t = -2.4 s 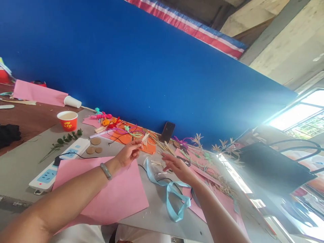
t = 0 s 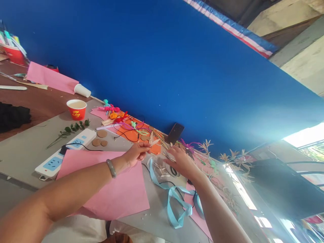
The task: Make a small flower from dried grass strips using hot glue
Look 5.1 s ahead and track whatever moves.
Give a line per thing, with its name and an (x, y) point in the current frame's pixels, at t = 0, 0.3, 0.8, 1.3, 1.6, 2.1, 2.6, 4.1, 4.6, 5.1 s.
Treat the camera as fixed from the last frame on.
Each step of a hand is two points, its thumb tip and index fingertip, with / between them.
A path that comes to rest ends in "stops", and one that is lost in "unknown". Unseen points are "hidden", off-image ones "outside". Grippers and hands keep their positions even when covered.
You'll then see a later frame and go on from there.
pale dried grass petal piece: (155, 142) (155, 143) (154, 149) (157, 151) (155, 152) (152, 151) stops
black hot glue gun: (190, 181) (190, 181) (190, 181) (190, 181) (190, 181) (190, 181) (195, 171) (162, 157) (159, 157) (155, 156)
left hand: (150, 149)/(150, 147) (150, 150)/(150, 148) (152, 151)/(153, 150) (155, 155)/(151, 156) (154, 155)/(150, 156) (153, 153)/(148, 154) (152, 153)/(150, 150) (148, 151)/(148, 152) (149, 154)/(149, 155) (150, 154)/(150, 156)
right hand: (165, 158)/(163, 153) (164, 150)/(163, 149) (159, 146)/(159, 151) (154, 152)/(158, 157) (171, 146)/(173, 155) unknown

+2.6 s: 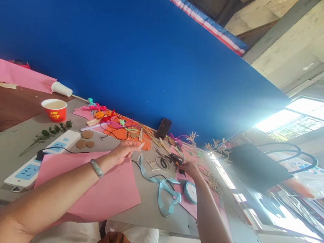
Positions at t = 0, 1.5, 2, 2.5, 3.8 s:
black hot glue gun: (177, 160) (148, 154) (146, 154) (145, 154) (142, 154)
left hand: (141, 148)/(140, 146) (138, 147)/(137, 149) (138, 150)/(138, 151) stops
right hand: (179, 166)/(185, 168) (152, 163)/(153, 170) unknown

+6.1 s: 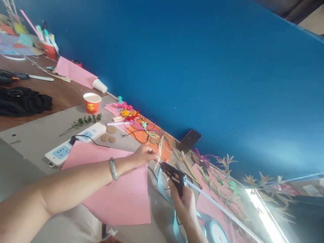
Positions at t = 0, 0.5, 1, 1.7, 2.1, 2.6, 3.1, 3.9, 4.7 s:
pale dried grass petal piece: (159, 153) (159, 153) (160, 154) (161, 156) (161, 156) (161, 156) (162, 158) stops
black hot glue gun: (174, 175) (176, 176) (204, 175) (198, 177) (210, 174) (195, 174) (199, 181) stops
right hand: (171, 180)/(171, 191) (173, 181)/(176, 193) (201, 179)/(204, 175) (196, 184)/(200, 178) (204, 177)/(209, 174) (198, 177)/(194, 178) (174, 175)/(172, 176) (164, 166)/(161, 169) (167, 166)/(166, 168)

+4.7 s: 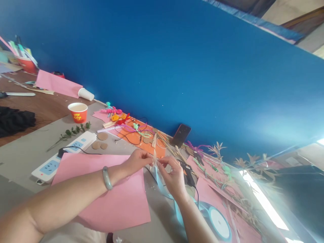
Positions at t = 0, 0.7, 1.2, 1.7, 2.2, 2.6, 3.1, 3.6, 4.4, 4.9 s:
pale dried grass petal piece: (155, 157) (155, 157) (156, 157) (156, 157) (155, 158) (156, 159) (158, 162) (162, 164) stops
left hand: (154, 160)/(153, 164) (155, 161)/(153, 165) (155, 161)/(154, 165) (156, 162)/(154, 166) (156, 161)/(154, 165) (155, 163)/(154, 166) (157, 167)/(155, 169) (159, 169)/(157, 172) (163, 168)/(163, 179) (162, 168)/(160, 171)
right hand: (159, 162)/(159, 165) (161, 161)/(161, 166) (159, 163)/(159, 165) (160, 162)/(160, 166) (169, 158)/(170, 162) (170, 160)/(172, 156) (169, 162)/(169, 153) (164, 162)/(164, 166) (170, 159)/(169, 163) (169, 160)/(169, 164)

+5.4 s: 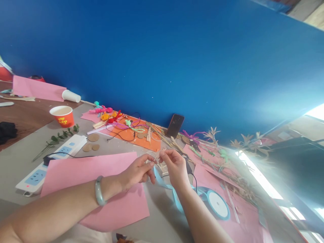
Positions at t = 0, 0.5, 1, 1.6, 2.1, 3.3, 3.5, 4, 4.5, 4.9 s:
pale dried grass petal piece: (157, 157) (157, 156) (157, 156) (157, 156) (158, 155) (175, 203) (176, 199) (170, 184) (168, 187) (161, 173)
left hand: (156, 161)/(155, 164) (156, 161)/(156, 163) (155, 160)/(156, 161) (155, 161)/(155, 161) (154, 161)/(155, 162) (162, 199)/(163, 204) (161, 196)/(162, 201) (158, 183)/(159, 189) (155, 188)/(156, 191) (149, 176)/(150, 177)
right hand: (162, 152)/(163, 156) (162, 152)/(163, 156) (161, 151)/(162, 157) (161, 151)/(163, 156) (163, 151)/(163, 156) (158, 143)/(155, 146) (146, 141)/(144, 149) (131, 142)/(130, 144) (134, 141)/(134, 143) (146, 144)/(144, 146)

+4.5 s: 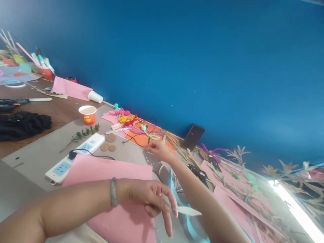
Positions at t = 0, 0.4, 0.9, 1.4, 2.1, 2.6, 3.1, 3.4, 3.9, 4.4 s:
pale dried grass petal piece: (188, 211) (180, 192) (156, 141) (156, 141) (152, 139) (155, 141) stops
light blue ribbon: (185, 215) (185, 215) (185, 215) (185, 215) (185, 215) (185, 215) (192, 211) (196, 233) (191, 213) (191, 221)
left hand: (173, 209)/(174, 213) (166, 193)/(166, 194) (148, 150)/(149, 150) (149, 150)/(150, 149) (149, 146)/(148, 146) (150, 150)/(150, 149) stops
right hand: (148, 148)/(148, 150) (161, 153)/(159, 155) (177, 163)/(175, 168) (166, 168)/(167, 170) (160, 154)/(161, 157) (171, 163)/(169, 159) (174, 182)/(177, 184) (179, 200)/(175, 204) (201, 197)/(195, 194) (194, 206)/(192, 213)

